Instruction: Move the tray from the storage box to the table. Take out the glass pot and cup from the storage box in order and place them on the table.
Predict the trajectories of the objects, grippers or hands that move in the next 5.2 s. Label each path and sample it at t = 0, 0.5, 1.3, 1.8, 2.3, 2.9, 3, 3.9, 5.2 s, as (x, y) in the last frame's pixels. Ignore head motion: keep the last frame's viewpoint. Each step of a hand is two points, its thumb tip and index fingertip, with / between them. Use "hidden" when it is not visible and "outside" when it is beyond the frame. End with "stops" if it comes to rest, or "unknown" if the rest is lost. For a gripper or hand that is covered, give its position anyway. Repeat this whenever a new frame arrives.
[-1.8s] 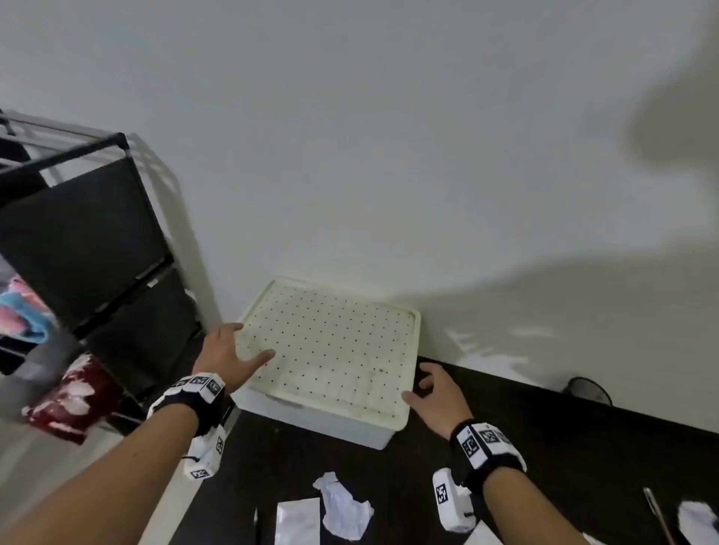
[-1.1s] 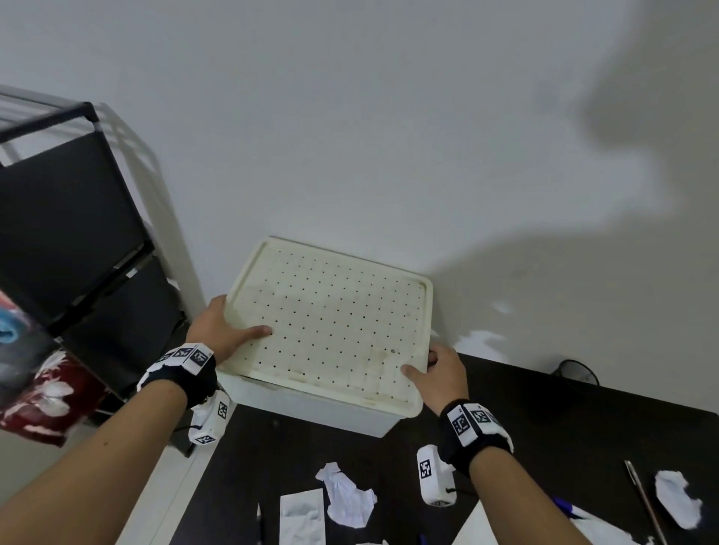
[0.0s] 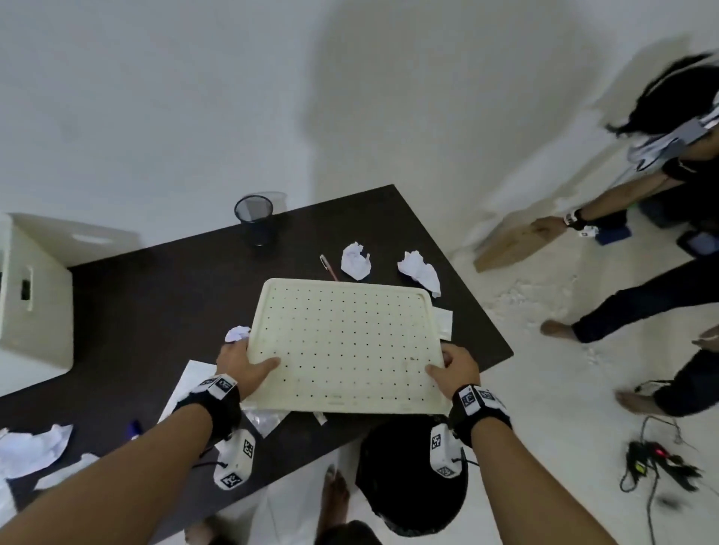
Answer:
cream perforated tray: (347, 346) (346, 348) (310, 350) stops
glass pot with black lid: outside outside outside outside hidden hidden hidden hidden (179, 244)
left hand: (281, 359)/(262, 354) (271, 368)/(263, 355) outside unknown
right hand: (428, 370)/(432, 355) (422, 370)/(428, 354) (55, 303)/(57, 282) unknown

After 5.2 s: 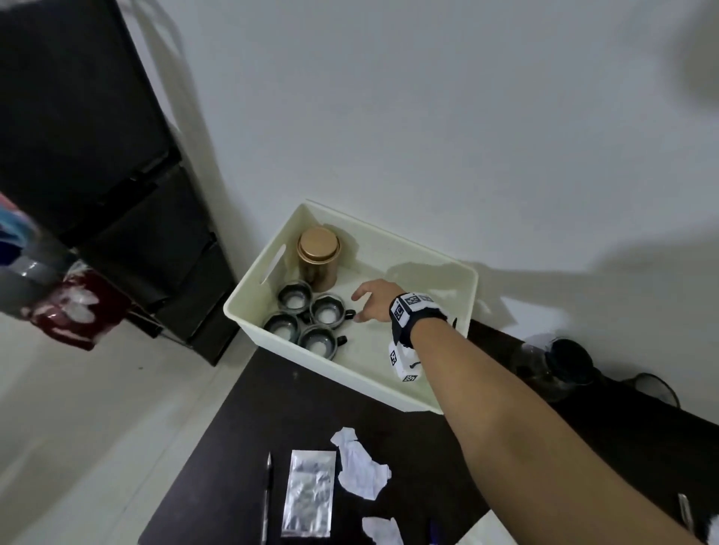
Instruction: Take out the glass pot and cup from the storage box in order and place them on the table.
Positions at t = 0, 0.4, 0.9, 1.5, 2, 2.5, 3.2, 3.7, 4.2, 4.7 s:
small glass cup with black handle: (328, 311) hidden hidden hidden (434, 416) stops

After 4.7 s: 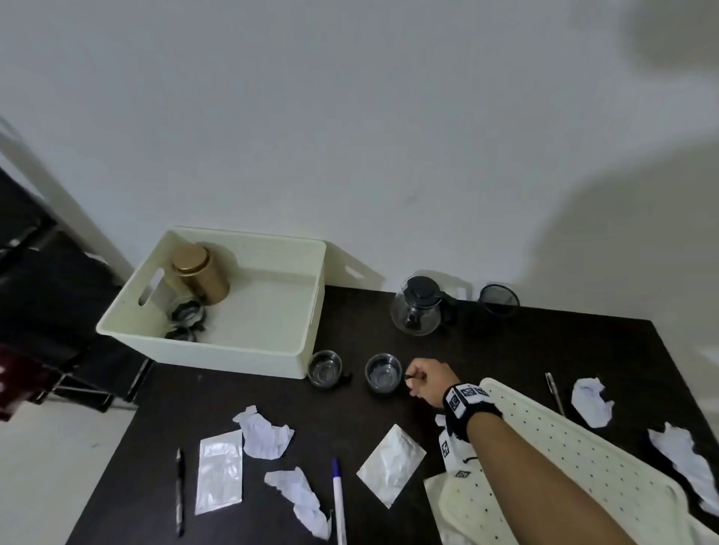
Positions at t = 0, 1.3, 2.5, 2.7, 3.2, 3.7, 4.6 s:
small glass cup with black handle: (188, 314) (188, 314) hidden hidden hidden hidden (331, 334)

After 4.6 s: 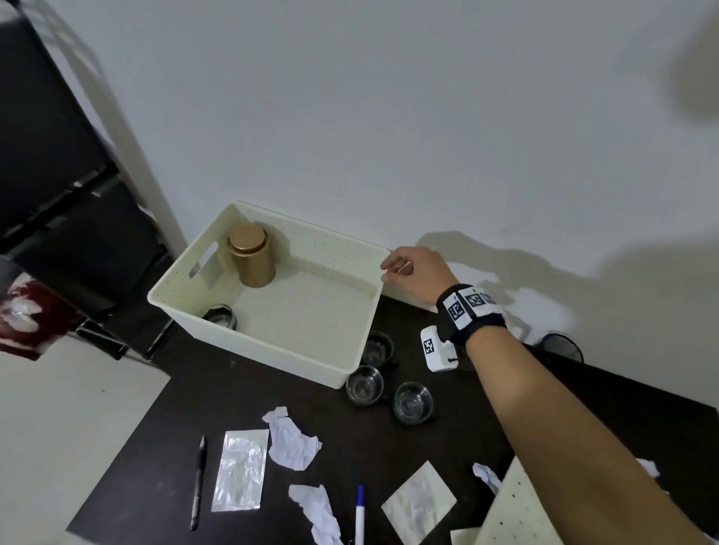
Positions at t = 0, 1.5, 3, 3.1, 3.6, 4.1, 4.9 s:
small glass cup with black handle: (219, 318) hidden hidden hidden (415, 362) stops

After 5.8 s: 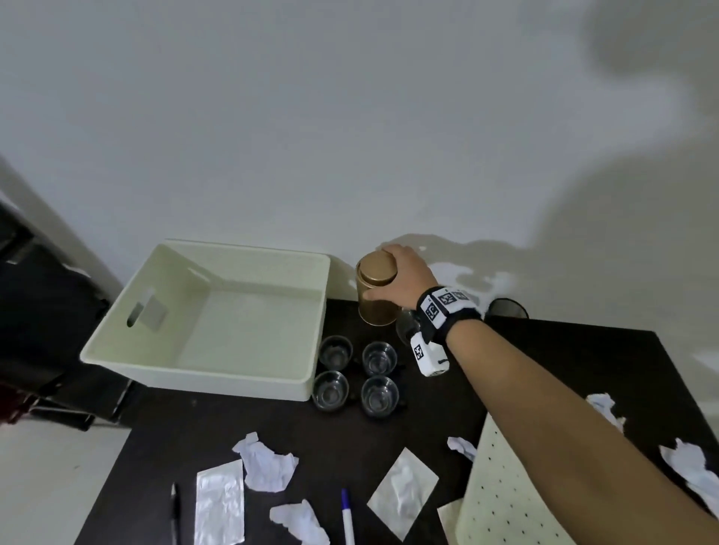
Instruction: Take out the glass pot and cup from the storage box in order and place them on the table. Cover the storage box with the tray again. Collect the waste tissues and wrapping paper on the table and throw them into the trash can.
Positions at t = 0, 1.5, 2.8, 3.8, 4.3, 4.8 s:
cream perforated tray: (506, 494) (506, 494) (516, 437) (239, 309) (243, 308) (230, 308)

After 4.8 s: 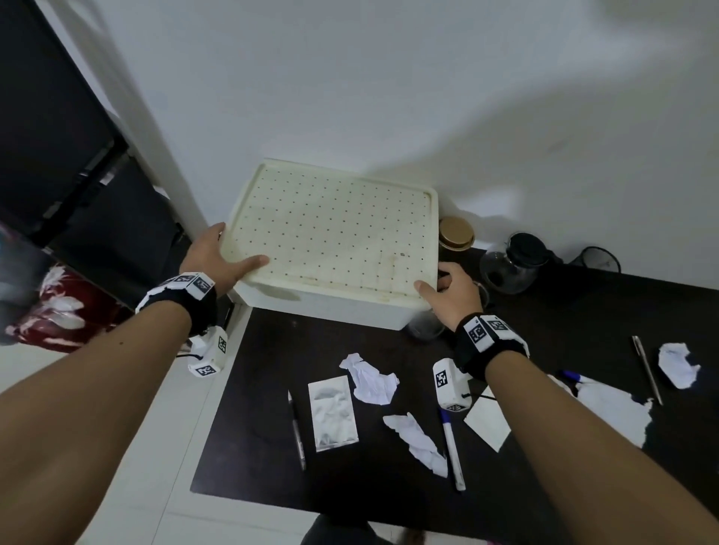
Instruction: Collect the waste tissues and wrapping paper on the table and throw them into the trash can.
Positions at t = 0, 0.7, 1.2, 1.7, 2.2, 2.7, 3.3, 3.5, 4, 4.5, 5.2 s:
cream perforated tray: (334, 233) (348, 239) (348, 239) (348, 239) (348, 239) (348, 239) (348, 239) (348, 239) (348, 239) (348, 239) hidden
silver foil wrapper: (333, 414) (340, 410) (344, 410) (378, 383) (382, 381) (384, 383) (397, 376) (448, 377) (560, 396) (541, 396) (633, 407)
crumpled white tissue: (370, 380) (370, 380) (370, 380) (384, 389) (391, 388) (391, 390) (401, 387) (449, 392) (537, 412) (521, 412) hidden
narrow crumpled white tissue: (416, 442) (409, 435) (402, 437) (489, 421) (510, 406) (506, 399) (519, 393) (546, 419) (571, 458) (566, 449) outside
silver-white square wrapper: (489, 419) (489, 419) (489, 419) (489, 419) (489, 419) (483, 399) (510, 404) (542, 432) (546, 455) (541, 449) (675, 489)
pale rectangular wrapper: (561, 466) (561, 466) (561, 466) (561, 466) (561, 466) (561, 466) (561, 466) (561, 466) (552, 439) (544, 444) (673, 487)
long torn white tissue: (612, 409) (612, 409) (612, 409) (612, 409) (612, 409) (612, 409) (612, 409) (612, 409) (612, 409) (612, 409) outside
left hand: (271, 255)/(232, 233) (352, 436)/(337, 392) (356, 431)/(343, 402) (386, 399)/(373, 382) (393, 402)/(389, 374) (394, 403)/(381, 381) (408, 398)/(400, 379) (462, 404)/(446, 388) (562, 420)/(556, 389) (546, 416)/(548, 396) (648, 434)/(623, 400)
right hand: (417, 283)/(435, 267) (407, 464)/(408, 425) (403, 452)/(406, 433) (483, 410)/(487, 412) (482, 418)/(515, 415) (469, 403)/(509, 412) (509, 415)/(516, 415) (537, 441)/(542, 446) (545, 472)/(579, 465) (540, 471)/(567, 461) (679, 515)/(695, 509)

